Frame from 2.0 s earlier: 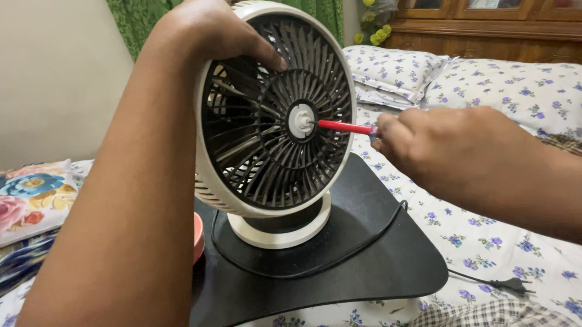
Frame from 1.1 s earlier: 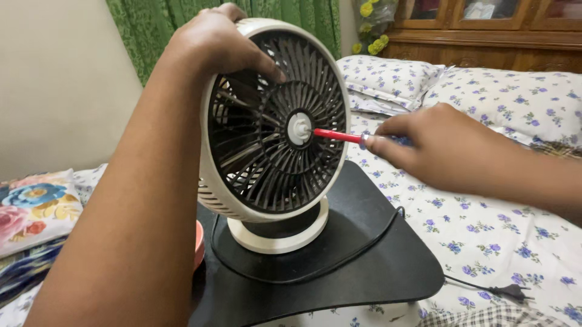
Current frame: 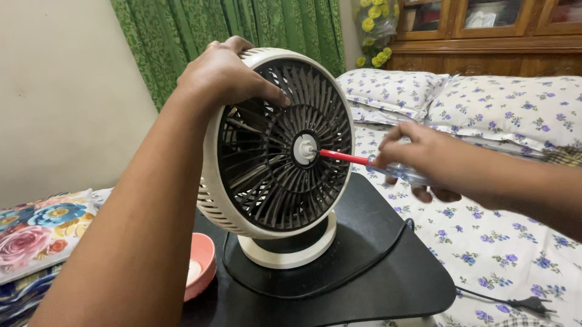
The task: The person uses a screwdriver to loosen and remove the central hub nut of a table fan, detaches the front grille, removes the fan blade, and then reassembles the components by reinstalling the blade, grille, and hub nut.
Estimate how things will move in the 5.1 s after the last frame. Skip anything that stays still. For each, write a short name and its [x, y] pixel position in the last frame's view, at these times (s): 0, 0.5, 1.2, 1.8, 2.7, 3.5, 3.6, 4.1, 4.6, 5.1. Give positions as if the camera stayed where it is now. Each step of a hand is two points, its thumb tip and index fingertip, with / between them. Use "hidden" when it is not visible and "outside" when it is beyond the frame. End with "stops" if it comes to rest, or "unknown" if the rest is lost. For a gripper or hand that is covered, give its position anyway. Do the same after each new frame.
red screwdriver with clear handle: [371, 163] [368, 164] [342, 170] [357, 183] [329, 156] [352, 174] [349, 175] [344, 174] [355, 180] [345, 182]
left hand: [280, 107]/[246, 47] [278, 112]/[248, 52] [282, 101]/[250, 43] [283, 92]/[251, 43] [271, 57]/[256, 50] [272, 60]/[252, 46] [272, 60]/[253, 46] [274, 63]/[252, 42] [275, 67]/[252, 45] [274, 69]/[252, 46]
right hand: [384, 164]/[391, 161] [377, 175]/[380, 164] [352, 182]/[368, 184] [369, 176]/[363, 185] [334, 161]/[341, 149] [368, 158]/[358, 177] [357, 172]/[363, 171] [356, 191]/[364, 183] [365, 174]/[363, 195] [363, 179]/[341, 189]

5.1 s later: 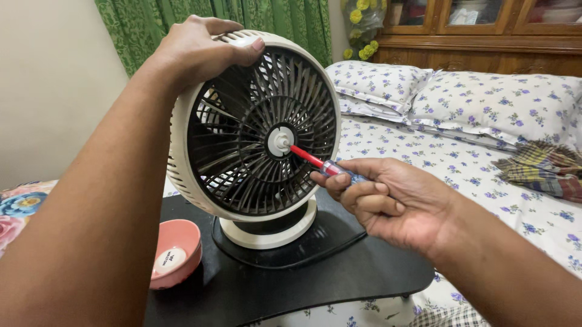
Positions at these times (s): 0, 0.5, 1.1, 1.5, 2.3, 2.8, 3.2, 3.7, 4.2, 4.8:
red screwdriver with clear handle: [328, 168] [335, 172] [332, 152] [339, 164] [358, 176] [243, 224] [206, 254] [221, 284] [183, 298] [198, 299]
white table fan with black grille: [261, 138] [263, 137] [261, 135] [260, 135] [255, 132] [269, 148] stops
round white hub cap with logo: [170, 260] [170, 260] [170, 260] [170, 260] [170, 260] [170, 260] [174, 265] [156, 234] [152, 252] [127, 247]
small pink bowl: [175, 253] [175, 253] [175, 253] [175, 253] [175, 253] [175, 253] [175, 253] [175, 253] [175, 253] [153, 255]
left hand: [257, 53]/[235, 29] [261, 54]/[234, 27] [260, 53]/[238, 28] [259, 52]/[237, 25] [243, 55]/[229, 46] [127, 235]/[112, 226] [162, 281]/[147, 258] [154, 254]/[141, 240] [153, 269]/[131, 255] [133, 260]/[89, 255]
right hand: [345, 165]/[324, 175] [351, 178]/[350, 177] [345, 148]/[347, 147] [361, 157]/[345, 164] [385, 187]/[374, 177] [277, 224]/[269, 217] [250, 252]/[247, 243] [261, 282]/[263, 260] [227, 283]/[228, 261] [163, 274]/[170, 255]

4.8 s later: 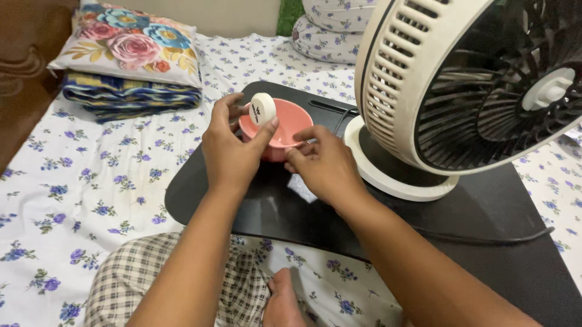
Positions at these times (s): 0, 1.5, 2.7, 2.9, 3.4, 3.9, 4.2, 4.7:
white table fan with black grille: [473, 91] [481, 76] [463, 63] [466, 61] [466, 68] [467, 69] [470, 64] [467, 68]
round white hub cap with logo: [262, 110] outside outside outside [534, 94] [533, 57] [510, 51] [566, 38]
small pink bowl: [280, 130] [274, 102] stops
left hand: [274, 123]/[240, 97] [425, 109]/[344, 74] [377, 45]/[353, 54] [378, 44]/[351, 56] [382, 45]/[355, 48] [385, 55]/[360, 60] stops
right hand: [290, 152]/[298, 139] outside [579, 91]/outside outside [521, 91]/outside [504, 82]/outside [483, 82]/[535, 22] [541, 65]/outside

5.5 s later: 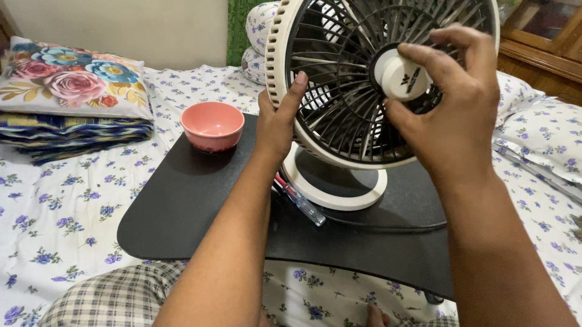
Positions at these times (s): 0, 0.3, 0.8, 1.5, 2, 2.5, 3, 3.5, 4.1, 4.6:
round white hub cap with logo: [405, 78] [399, 75] [393, 71] [395, 67] [394, 62] [392, 68] [391, 63] [397, 62] [395, 65] [396, 59]
right hand: [393, 96]/[404, 50] [402, 99]/[384, 52] [408, 88]/[373, 53] [384, 85]/[391, 38] [369, 72]/[419, 58] [380, 94]/[394, 43] [366, 75]/[412, 48] [371, 63]/[427, 58] [381, 91]/[401, 43] [369, 63]/[425, 56]

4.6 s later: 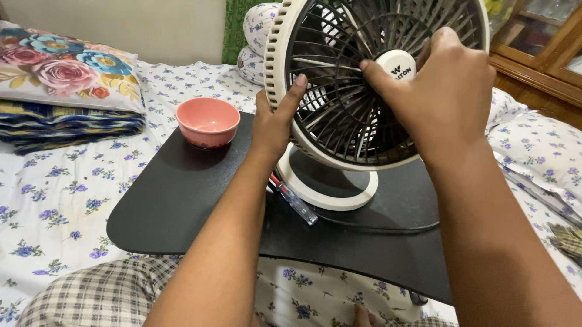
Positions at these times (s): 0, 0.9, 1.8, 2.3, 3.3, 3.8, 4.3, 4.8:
red screwdriver with clear handle: [286, 192] [286, 192] [286, 192] [286, 192] [286, 192] [286, 192] [286, 192] [266, 183]
white table fan with black grille: [368, 84] [369, 94] [368, 92] [371, 90] [365, 93] [371, 82] [373, 94] [373, 99]
round white hub cap with logo: [397, 68] [420, 102] [430, 89] [438, 96] [432, 94] [443, 88] [332, 160] [250, 214]
left hand: [300, 82]/[286, 89] [325, 96]/[276, 101] [325, 97]/[284, 103] [325, 96]/[284, 102] [322, 99]/[284, 102] [333, 83]/[261, 74] [334, 73]/[276, 57] [332, 76]/[283, 56]
right hand: [370, 70]/[424, 66] [411, 108]/[412, 83] [408, 86]/[414, 74] [397, 86]/[423, 71] [395, 87]/[416, 68] [407, 72]/[422, 67] [318, 197]/[318, 180] [246, 224]/[248, 199]

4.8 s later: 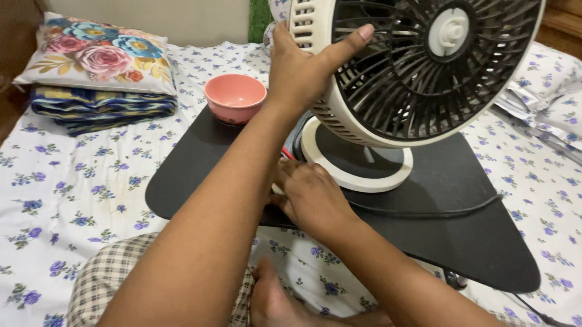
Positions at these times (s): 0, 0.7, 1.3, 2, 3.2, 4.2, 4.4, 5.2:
red screwdriver with clear handle: [292, 159] [349, 174] outside [478, 28] [549, 52] [555, 31] [545, 35] [551, 42]
white table fan with black grille: [409, 62] [414, 54] [418, 47] [412, 55] [403, 47] [409, 43] stops
round white hub cap with logo: [276, 188] [291, 177] stops
left hand: [364, 36]/[310, 21] [367, 37]/[311, 23] [417, 11]/outside [417, 21]/outside outside outside outside outside
right hand: [272, 199]/[274, 174] [385, 191]/[387, 180] [496, 20]/outside [464, 41]/outside [581, 52]/outside [556, 58]/outside [565, 48]/outside [560, 55]/[572, 45]

